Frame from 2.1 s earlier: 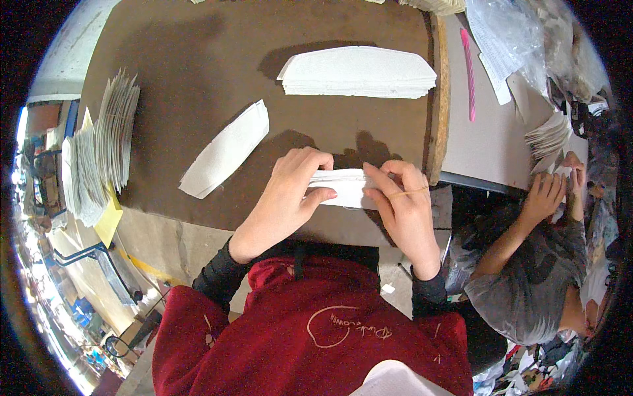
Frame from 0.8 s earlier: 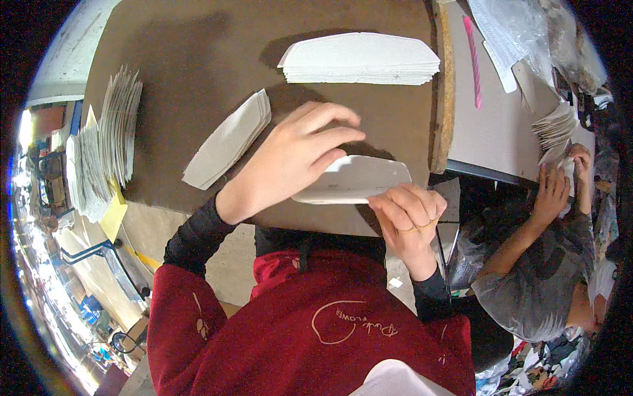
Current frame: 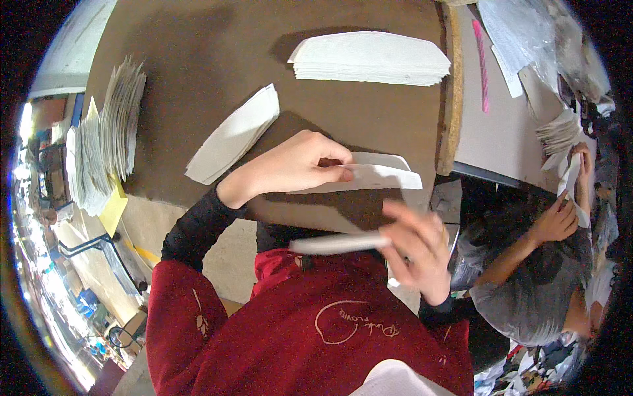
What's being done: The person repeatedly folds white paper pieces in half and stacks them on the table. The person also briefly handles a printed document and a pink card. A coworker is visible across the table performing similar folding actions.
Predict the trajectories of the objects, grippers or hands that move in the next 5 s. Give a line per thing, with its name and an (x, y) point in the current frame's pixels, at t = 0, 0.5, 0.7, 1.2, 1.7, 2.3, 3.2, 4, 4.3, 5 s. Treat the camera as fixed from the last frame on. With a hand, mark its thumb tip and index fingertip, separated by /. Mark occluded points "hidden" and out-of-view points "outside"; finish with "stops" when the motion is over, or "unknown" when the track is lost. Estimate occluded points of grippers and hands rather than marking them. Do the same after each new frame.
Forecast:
small stack of white paper pieces: (346, 243) (339, 296) (349, 272) (342, 202) (350, 238) (352, 218) (348, 221) (380, 181) (384, 168) (371, 174)
white paper piece with small stamp: (361, 174) (358, 171) (354, 173) (350, 168) (349, 168) (345, 28) (386, 110) hidden hidden hidden
left hand: (349, 175)/(348, 172) (350, 153)/(351, 179) (340, 142)/(349, 168) (304, 188)/(305, 158) (312, 185)/(305, 159) (263, 36)/(262, 31) (316, 118)/(327, 105) (338, 188)/(349, 134) (352, 175)/(358, 154) (360, 188)/(349, 154)
right hand: (383, 243)/(378, 234) (372, 291)/(355, 287) (384, 278)/(366, 266) (369, 220)/(362, 200) (380, 251)/(363, 235) (373, 226)/(366, 197) (376, 227)/(362, 202) (395, 192)/(407, 174) (393, 193)/(422, 145) (388, 189)/(378, 170)

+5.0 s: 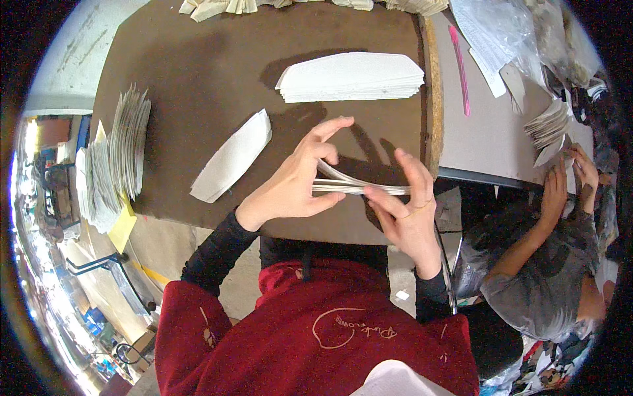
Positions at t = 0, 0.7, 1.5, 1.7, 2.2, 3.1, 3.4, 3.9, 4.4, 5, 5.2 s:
small stack of white paper pieces: (360, 186) (351, 177) (358, 176) (355, 183) (352, 181) (352, 185) (344, 178) (349, 182) stops
left hand: (350, 199)/(337, 168) (333, 195)/(329, 179) (327, 197)/(326, 150) (324, 197)/(327, 158) (322, 195)/(343, 174) (329, 164)/(339, 154) (304, 157)/(319, 142) (316, 188)/(328, 172) (315, 165)/(329, 159) (309, 174)/(324, 162) (310, 183)/(323, 170)
right hand: (379, 199)/(365, 181) (375, 195)/(362, 172) (379, 203)/(406, 160) (375, 207)/(388, 166) (373, 201)/(364, 185) (373, 214)/(362, 201) (373, 204)/(361, 191) (371, 203)/(361, 188) (377, 204)/(362, 197) (374, 189)/(368, 163) (374, 190)/(384, 155)

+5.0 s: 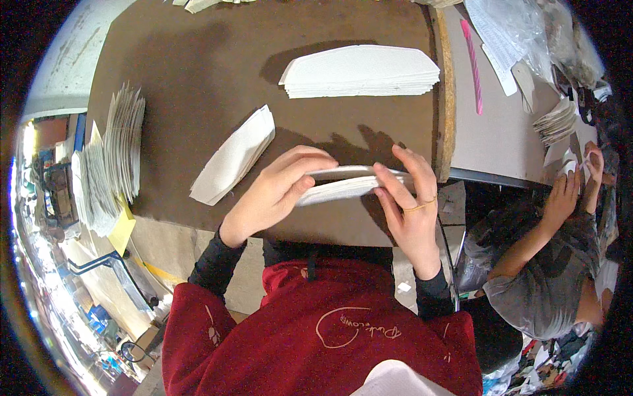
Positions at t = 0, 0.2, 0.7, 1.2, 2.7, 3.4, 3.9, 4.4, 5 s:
small stack of white paper pieces: (351, 183) (352, 185) (352, 191) (362, 206) (369, 50) (358, 63) hidden hidden hidden
left hand: (316, 175)/(331, 161) (316, 183)/(329, 169) (324, 176)/(336, 159) (341, 211)/(351, 200) (332, 85)/(323, 33) (318, 92)/(319, 45) (319, 91)/(313, 43) (322, 91)/(304, 35) (334, 88)/(329, 53)
right hand: (382, 189)/(378, 163) (383, 190)/(393, 154) (385, 202)/(388, 181) (386, 218)/(395, 214) (431, 51)/(418, 31) (399, 87)/(391, 39) (389, 86)/(391, 43) (323, 83)/(320, 48) (470, 55)/(474, 5)

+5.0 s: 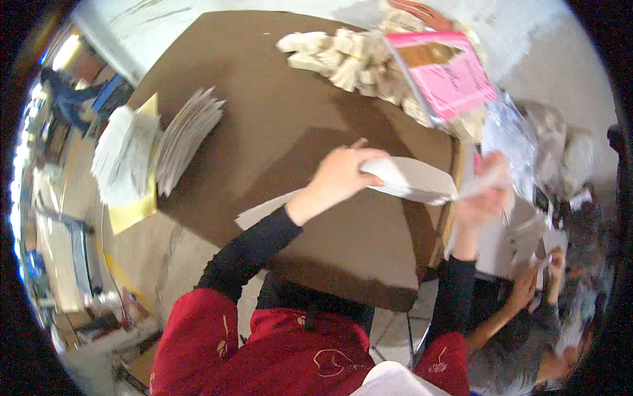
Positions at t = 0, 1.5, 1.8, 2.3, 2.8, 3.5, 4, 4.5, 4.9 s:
small stack of white paper pieces: (275, 208) (275, 208) (275, 208) (370, 252) (361, 215) (361, 236) (371, 248) (311, 206) (307, 213)
single white paper piece: hidden hidden hidden hidden (407, 252) (393, 266) stops
left hand: (378, 183)/(383, 156) (371, 184)/(374, 158) (317, 191)/(303, 148) (360, 277)/(360, 243) (351, 207)/(373, 214) (343, 212)/(372, 228) (357, 232)/(377, 246) (298, 200)/(315, 198) (359, 276)/(374, 263)
right hand: (477, 186)/(489, 152) (415, 200)/(417, 162) (438, 208)/(469, 166) (376, 264)/(372, 249) (410, 275)/(415, 265) (398, 246)/(412, 224) (388, 245)/(405, 234) (414, 306)/(425, 305) (390, 305)/(399, 297)

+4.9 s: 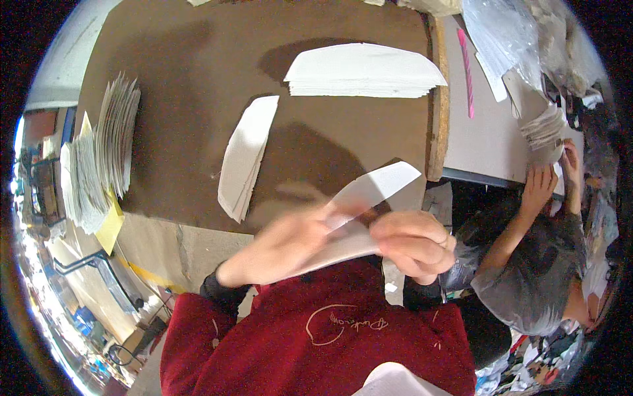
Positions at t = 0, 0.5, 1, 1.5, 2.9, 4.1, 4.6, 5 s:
small stack of white paper pieces: (247, 156) (247, 156) (247, 156) (247, 156) (247, 156) (362, 165) (335, 136) (239, 107)
thin bunch of white paper pieces: (336, 249) (349, 229) (354, 224) (359, 218) (342, 187) hidden hidden hidden
single white paper piece: hidden hidden hidden hidden hidden hidden (345, 155) (364, 212)
left hand: (316, 228)/(345, 196) (334, 192)/(372, 186) (347, 161)/(394, 195) (356, 169)/(390, 217) (295, 195)/(299, 182) (377, 115)/(380, 81) (329, 83)/(372, 104) (189, 50)/(273, 45)
right hand: (378, 250)/(386, 240) (377, 230)/(387, 229) (411, 224)/(411, 213) (387, 194)/(394, 165) (377, 197)/(382, 186) (398, 119)/(409, 79) (396, 177)/(406, 184) (440, 203)/(452, 202)

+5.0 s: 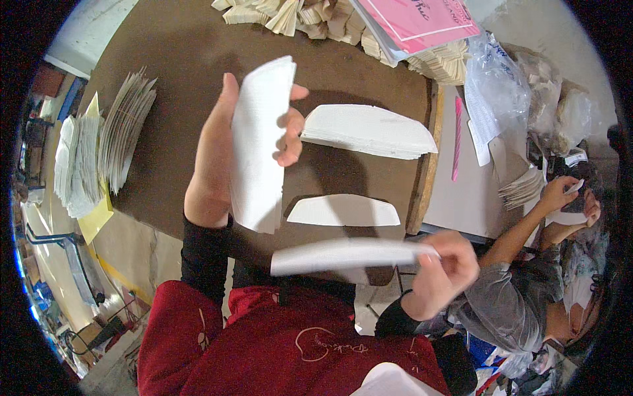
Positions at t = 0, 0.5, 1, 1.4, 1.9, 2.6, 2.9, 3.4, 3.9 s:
small stack of white paper pieces: (261, 145) (241, 139) (254, 144) (262, 148) (298, 173) (320, 218) (304, 198) (287, 187) (291, 195)
single white paper piece: (351, 254) (345, 215) (343, 213) (342, 212) (375, 218) hidden hidden hidden hidden
left hand: (226, 75)/(301, 94) (208, 72)/(280, 79) (230, 74)/(295, 88) (238, 75)/(304, 100) (282, 95)/(354, 136) (320, 149)/(354, 169) (286, 129)/(331, 149) (271, 118)/(297, 126) (286, 131)/(306, 135)
right hand: (418, 253)/(428, 253) (398, 215)/(402, 213) (394, 217)/(398, 214) (386, 222)/(395, 222) (318, 224)/(325, 191) (339, 201)/(344, 173) (314, 183)/(326, 145) (315, 167)/(331, 142) (322, 178)/(334, 163)

